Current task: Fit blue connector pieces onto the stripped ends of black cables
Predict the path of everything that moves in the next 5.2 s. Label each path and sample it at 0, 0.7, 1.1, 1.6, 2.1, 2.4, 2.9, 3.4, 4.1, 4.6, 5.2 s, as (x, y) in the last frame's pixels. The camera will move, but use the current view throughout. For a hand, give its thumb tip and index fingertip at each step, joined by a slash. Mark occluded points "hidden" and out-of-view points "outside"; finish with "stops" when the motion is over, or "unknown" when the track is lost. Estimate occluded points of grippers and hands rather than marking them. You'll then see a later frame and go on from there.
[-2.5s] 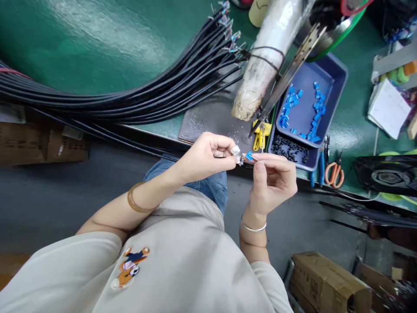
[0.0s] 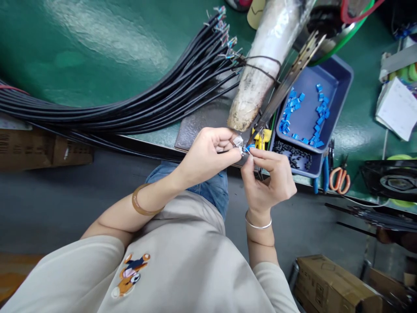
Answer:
black cable: (140, 153) (140, 153) (141, 153) (143, 152) (142, 153) (143, 152) (143, 153) (143, 152) (140, 156) (118, 157) (125, 161)
blue connector piece: (248, 150) (248, 149) (247, 152) (249, 151) (250, 148) (249, 151) (249, 148) (249, 148) (256, 162) (245, 175) (250, 171)
thin silver solder wire: (251, 156) (250, 157) (251, 160) (252, 159) (252, 159) (252, 158) (252, 157) (251, 156) (256, 171) hidden hidden
left hand: (238, 155)/(235, 157) (240, 155)/(235, 158) (241, 154)/(235, 161) (240, 155)/(235, 160) (241, 152)/(238, 157) (242, 155)/(238, 159) (243, 153)/(237, 156) (241, 155)/(238, 157) (238, 166)/(238, 164) (234, 179)/(229, 184) (237, 176)/(232, 181)
right hand: (248, 157)/(250, 162) (246, 159)/(249, 166) (246, 160)/(247, 164) (246, 158)/(248, 162) (246, 156)/(248, 160) (245, 159)/(248, 164) (247, 156)/(249, 160) (248, 158)/(250, 165) (268, 169)/(273, 173) (249, 173)/(248, 179) (245, 173)/(243, 173)

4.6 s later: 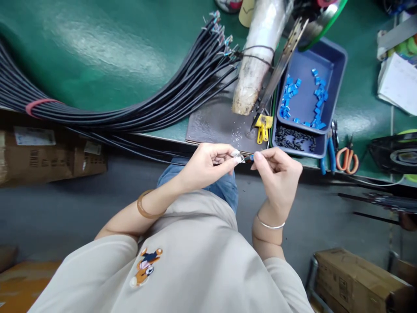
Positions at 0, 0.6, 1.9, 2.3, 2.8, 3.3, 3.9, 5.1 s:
black cable: (142, 147) (147, 151) (149, 155) (149, 153) (152, 151) stops
blue connector piece: (251, 157) (255, 152) (254, 154) (252, 150) (251, 142) (252, 132) (253, 131) (253, 138)
thin silver solder wire: hidden hidden (264, 151) (260, 150) (254, 149) (253, 139) (253, 137) (252, 142)
left hand: (241, 161)/(238, 166) (244, 157)/(240, 163) (245, 160)/(238, 162) (244, 153)/(239, 157) (244, 143)/(238, 150) (242, 133)/(240, 139) (244, 134)/(243, 140) (248, 136)/(239, 147)
right hand: (255, 154)/(255, 161) (251, 155)/(249, 154) (265, 153)/(262, 150) (261, 149)/(258, 155) (251, 152)/(253, 151) (252, 146)/(255, 147) (253, 144)/(254, 143) (255, 145)/(257, 144)

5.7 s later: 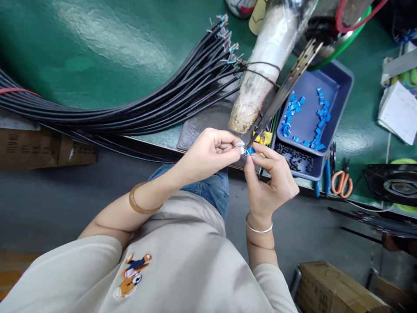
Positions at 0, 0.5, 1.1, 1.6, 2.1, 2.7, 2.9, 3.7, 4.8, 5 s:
black cable: (142, 155) (145, 154) (140, 155) (134, 158) hidden hidden hidden hidden hidden hidden
black cable: hidden hidden hidden hidden (130, 142) (113, 158) (118, 158) (134, 158) stops
small black plastic piece: hidden hidden hidden hidden hidden hidden (293, 160) (252, 167) (246, 169) (246, 170)
thin silver solder wire: (250, 156) (250, 161) (248, 162) (282, 177) (308, 175) (306, 121) (306, 125) hidden hidden hidden
left hand: (244, 152)/(239, 159) (241, 155)/(236, 163) (243, 155)/(236, 164) (227, 195)/(228, 194) (217, 141)/(216, 143) (228, 170)/(224, 171) (232, 169)/(228, 169) (241, 172)/(237, 183) (238, 168)/(232, 170) (236, 170)/(232, 172)
right hand: (249, 159)/(250, 160) (245, 164)/(246, 168) (246, 166)/(245, 170) (310, 174)/(312, 183) (340, 190)/(321, 190) (285, 158)/(288, 161) (293, 159)/(295, 163) (251, 167)/(251, 166) (247, 169)/(245, 169) (248, 170)/(245, 170)

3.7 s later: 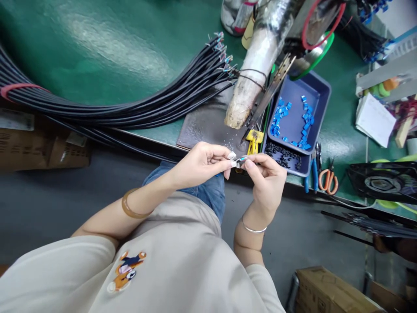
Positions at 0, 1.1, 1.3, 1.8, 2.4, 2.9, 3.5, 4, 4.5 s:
small black plastic piece: (245, 161) (240, 162) (240, 163) (240, 164) (240, 166) (239, 167) (239, 166) (236, 164) (235, 163)
left hand: (235, 164)/(232, 175) (232, 160)/(228, 162) (231, 162)/(227, 164) (233, 164)/(229, 167) (231, 165)/(228, 167) (233, 166)/(229, 171) (234, 168)/(233, 161) (235, 165)/(231, 168) (237, 164)/(232, 166)
right hand: (245, 160)/(245, 160) (241, 162)/(239, 162) (242, 163)/(239, 163) (242, 167)/(239, 164) (242, 167)/(240, 165) (242, 170)/(239, 167) (240, 169)/(240, 171) (246, 169)/(244, 160) (248, 172)/(248, 162)

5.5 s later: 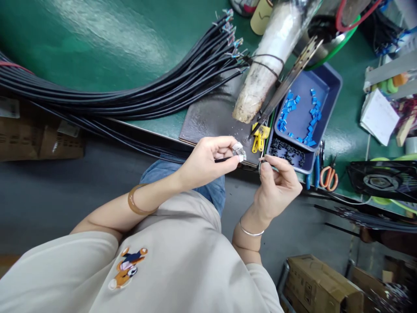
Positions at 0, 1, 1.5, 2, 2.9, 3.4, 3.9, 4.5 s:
black cable: (138, 147) (139, 145) (135, 145) (129, 140) (128, 144) (145, 144) (144, 145) (140, 144)
blue connector piece: hidden hidden hidden hidden (320, 136) (254, 151) (260, 150) (247, 154)
thin silver solder wire: (263, 151) (259, 161) (273, 160) (324, 122) (314, 143) (252, 154) (258, 153) (245, 161)
left hand: (242, 159)/(238, 161) (240, 162)/(238, 160) (238, 165)/(240, 165) (238, 168)/(240, 168) (240, 151)/(235, 152) (245, 152)/(240, 153) (245, 154)/(239, 155) (240, 154)/(234, 154)
right hand: (260, 161)/(264, 159) (247, 158)/(246, 161) (293, 175)/(286, 172) (320, 138)/(326, 140) (322, 136)/(327, 141) (249, 158)/(253, 158) (264, 157)/(263, 155) (248, 163)/(249, 163)

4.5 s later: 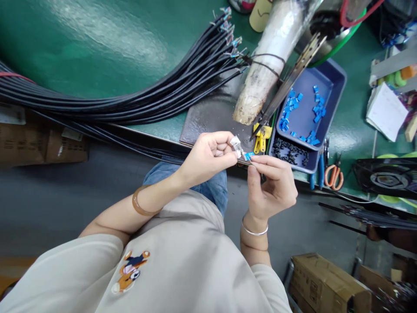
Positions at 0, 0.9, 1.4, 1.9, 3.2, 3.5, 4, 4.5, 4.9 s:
black cable: (140, 150) (142, 150) (150, 145) (154, 142) (150, 141) (149, 142) (147, 144) (150, 142) (150, 141)
blue connector piece: (248, 156) (256, 155) (250, 145) (254, 141) (254, 141) (251, 144) (251, 147) (254, 142) (252, 142)
thin silver solder wire: (246, 163) (260, 161) (252, 153) (253, 149) (252, 149) (252, 152) (251, 152) (252, 147) (251, 148)
left hand: (242, 156)/(236, 157) (240, 161)/(236, 159) (243, 148)/(240, 153) (242, 146)/(238, 149) (242, 145)/(236, 149) (241, 148)/(235, 151) (241, 151)/(237, 154) (244, 145)/(238, 148) (242, 146)/(238, 148)
right hand: (250, 165)/(251, 166) (258, 166)/(259, 170) (253, 159)/(255, 163) (251, 155)/(253, 160) (251, 155)/(252, 160) (250, 157)/(253, 162) (251, 156)/(252, 159) (253, 152)/(253, 153) (251, 155)/(252, 159)

